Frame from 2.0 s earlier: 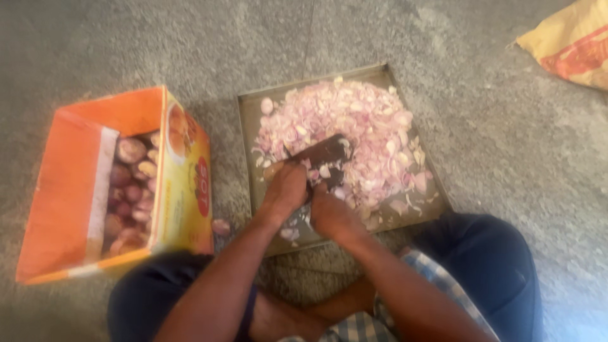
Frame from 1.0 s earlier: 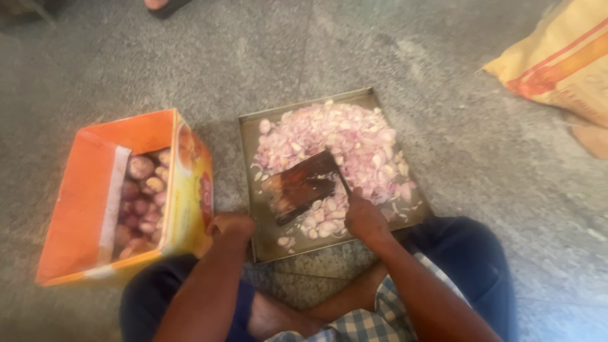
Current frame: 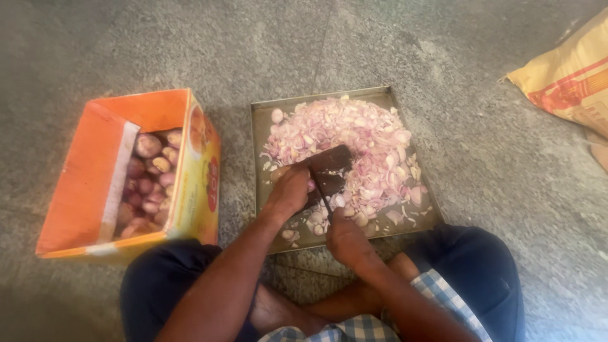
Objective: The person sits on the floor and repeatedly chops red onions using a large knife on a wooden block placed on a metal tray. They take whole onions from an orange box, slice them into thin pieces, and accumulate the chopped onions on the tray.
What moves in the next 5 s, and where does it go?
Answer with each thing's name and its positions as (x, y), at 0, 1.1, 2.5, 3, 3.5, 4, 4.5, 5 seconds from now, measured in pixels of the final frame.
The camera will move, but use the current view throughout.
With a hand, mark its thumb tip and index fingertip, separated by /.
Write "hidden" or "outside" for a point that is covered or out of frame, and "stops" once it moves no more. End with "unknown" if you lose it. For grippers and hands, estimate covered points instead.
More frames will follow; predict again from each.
large dark knife: (320, 193) (304, 178) (306, 172) (305, 167) (309, 183) (315, 180) (311, 172) (317, 201)
left hand: (310, 183)/(309, 181) (309, 186)/(310, 188) (310, 184)/(311, 183) (307, 182)/(309, 183) (308, 182)/(312, 181) (322, 184)/(319, 181) (319, 184)/(321, 184) (311, 184)/(314, 184)
right hand: (331, 228)/(334, 215) (322, 215)/(327, 204) (318, 208)/(325, 189) (316, 207)/(322, 197) (325, 217)/(329, 197) (317, 217)/(323, 200) (323, 216)/(328, 205) (319, 218)/(323, 203)

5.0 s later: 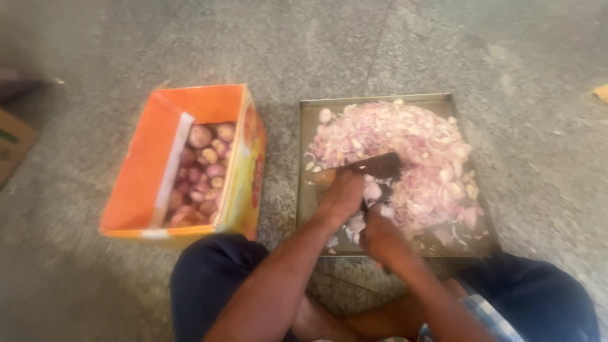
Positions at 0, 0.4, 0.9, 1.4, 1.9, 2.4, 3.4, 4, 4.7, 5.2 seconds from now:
large dark knife: (363, 201) (346, 209) (412, 189) (439, 169) (510, 149) (512, 151) (490, 155) (468, 169) (438, 174) (428, 173)
pile of sliced onions: (401, 144) (401, 144) (401, 144) (401, 144) (424, 139) (420, 137) (407, 129) (397, 138) stops
left hand: (357, 183)/(360, 184) (333, 169)/(334, 164) (342, 217)/(351, 161) (349, 208)/(359, 157) (437, 218)/(386, 186) (457, 233)/(468, 214) (385, 121)/(379, 108) (394, 246)/(392, 247) (333, 183)/(328, 179) (233, 178)/(226, 169)
right hand: (364, 219)/(369, 204) (364, 241)/(367, 220) (414, 227)/(434, 202) (432, 210)/(443, 205) (485, 189)/(493, 184) (491, 191)/(496, 184) (474, 191)/(477, 191) (452, 206)/(457, 202) (433, 216)/(445, 209) (424, 212)/(437, 207)

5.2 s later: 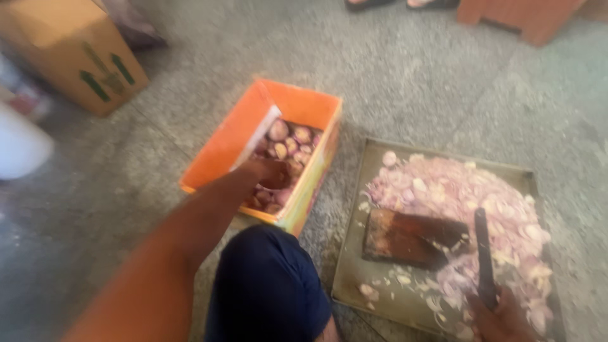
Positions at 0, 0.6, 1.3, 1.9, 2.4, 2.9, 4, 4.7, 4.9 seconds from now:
large dark knife: (485, 256) (477, 250) (471, 250) (480, 254) (492, 262) (501, 265) (519, 260) (520, 260) (513, 259)
handful of peeled onions: hidden hidden hidden (235, 184) (231, 206) (342, 177) (327, 216) (325, 223) (325, 223)
round pink peeled onion: hidden hidden hidden hidden hidden (358, 185) (345, 207) stops
left hand: (287, 187)/(283, 175) (287, 188)/(285, 180) (282, 181)/(284, 174) (268, 189)/(273, 179) (261, 220)/(263, 213) (363, 175)/(346, 144) (343, 208)/(335, 207) (352, 183)/(347, 187) (347, 144)/(346, 147)
right hand: (467, 295)/(482, 295) (460, 282)/(470, 284) (457, 284)/(469, 283) (464, 288)/(475, 290) (473, 302)/(480, 298) (482, 302)/(491, 307) (500, 298)/(503, 297) stops

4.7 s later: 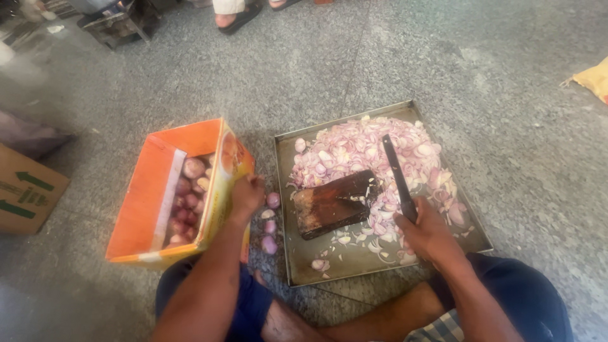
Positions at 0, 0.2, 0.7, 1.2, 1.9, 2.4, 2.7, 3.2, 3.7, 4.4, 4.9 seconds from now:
large dark knife: (399, 178) (393, 179) (380, 188) (377, 184) (384, 182) (397, 185) (391, 182) (376, 194) (338, 211) (329, 209) (331, 211)
peeled red onion: hidden hidden hidden hidden hidden hidden (275, 195) (340, 203) (323, 196) (326, 197) (326, 203)
left hand: (263, 177)/(264, 182) (223, 149)/(226, 152) (209, 215)/(210, 215) (218, 223)/(218, 224) (195, 181)/(195, 183) (280, 223)/(275, 215) (287, 201)/(271, 192) (339, 211)/(339, 199) (320, 197)/(324, 195) stops
right hand: (395, 216)/(403, 211) (391, 216)/(400, 214) (381, 222)/(391, 219) (375, 217)/(385, 214) (385, 219)/(395, 218) (395, 222)/(406, 217) (391, 219)/(402, 219) (376, 231)/(386, 228) (340, 240)/(354, 222) (335, 232)/(341, 219) (337, 229)/(342, 207)

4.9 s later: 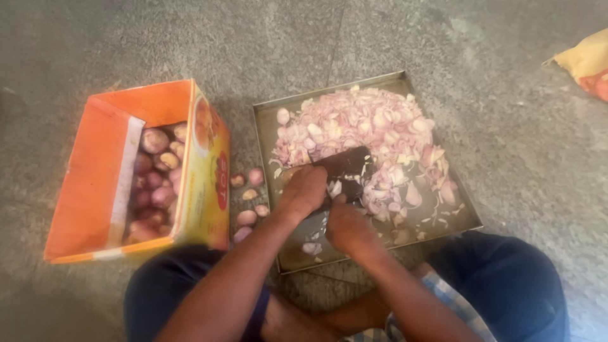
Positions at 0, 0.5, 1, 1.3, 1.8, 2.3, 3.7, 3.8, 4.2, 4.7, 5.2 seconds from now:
large dark knife: (326, 192) (319, 169) (314, 161) (317, 185) (316, 188) (316, 173) (360, 187) (355, 192) (337, 194) (330, 189) (330, 187)
peeled red onion: (324, 184) (317, 174) (319, 168) (319, 187) (319, 188) (317, 174) hidden hidden hidden hidden hidden
round pink peeled onion: (255, 177) (255, 177) (255, 177) (255, 177) (255, 177) (255, 177) (255, 177) (261, 179) (286, 187) (323, 199) (330, 193)
left hand: (318, 178)/(320, 175) (317, 175)/(315, 177) (317, 174)/(316, 176) (320, 177)/(325, 169) (311, 184)/(315, 176) (315, 181)/(315, 175) (324, 213)/(323, 161) (294, 171)/(285, 154) (264, 159)/(259, 155) (323, 201)/(320, 185) (325, 190)/(329, 194)
right hand: (333, 211)/(337, 187) (329, 201)/(333, 187) (326, 207)/(330, 191) (325, 207)/(331, 188) (331, 211)/(336, 196) (333, 213)/(339, 190) (364, 225)/(376, 210) (360, 230)/(371, 213) (343, 225)/(352, 211) (343, 231)/(353, 215) (350, 219)/(355, 208)

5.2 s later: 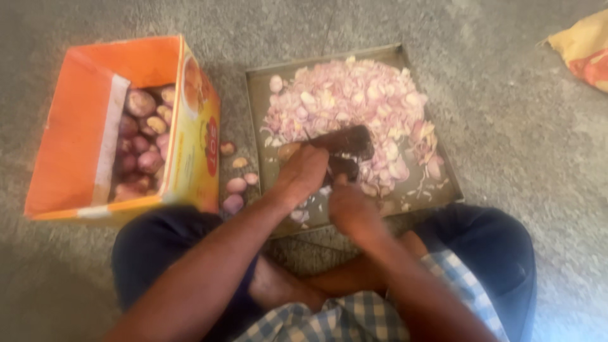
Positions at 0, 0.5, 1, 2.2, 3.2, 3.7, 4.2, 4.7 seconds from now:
large dark knife: (322, 161) (319, 150) (316, 143) (328, 160) (322, 151) (320, 150) (323, 155) (321, 145)
round pink peeled onion: (323, 164) (331, 155) (334, 152) (332, 154) (329, 153) (331, 152) (329, 157) hidden
left hand: (318, 163)/(321, 167) (319, 165)/(319, 167) (331, 167)/(327, 166) (326, 162)/(323, 157) (323, 155)/(324, 158) (322, 163)/(324, 157) (321, 156)/(321, 158) (314, 155)/(319, 149)
right hand: (340, 193)/(345, 183) (334, 193)/(340, 173) (333, 196)/(340, 172) (344, 196)/(347, 183) (337, 191)/(341, 178) (331, 194)/(338, 170) (335, 196)/(340, 181) (339, 191)/(343, 171)

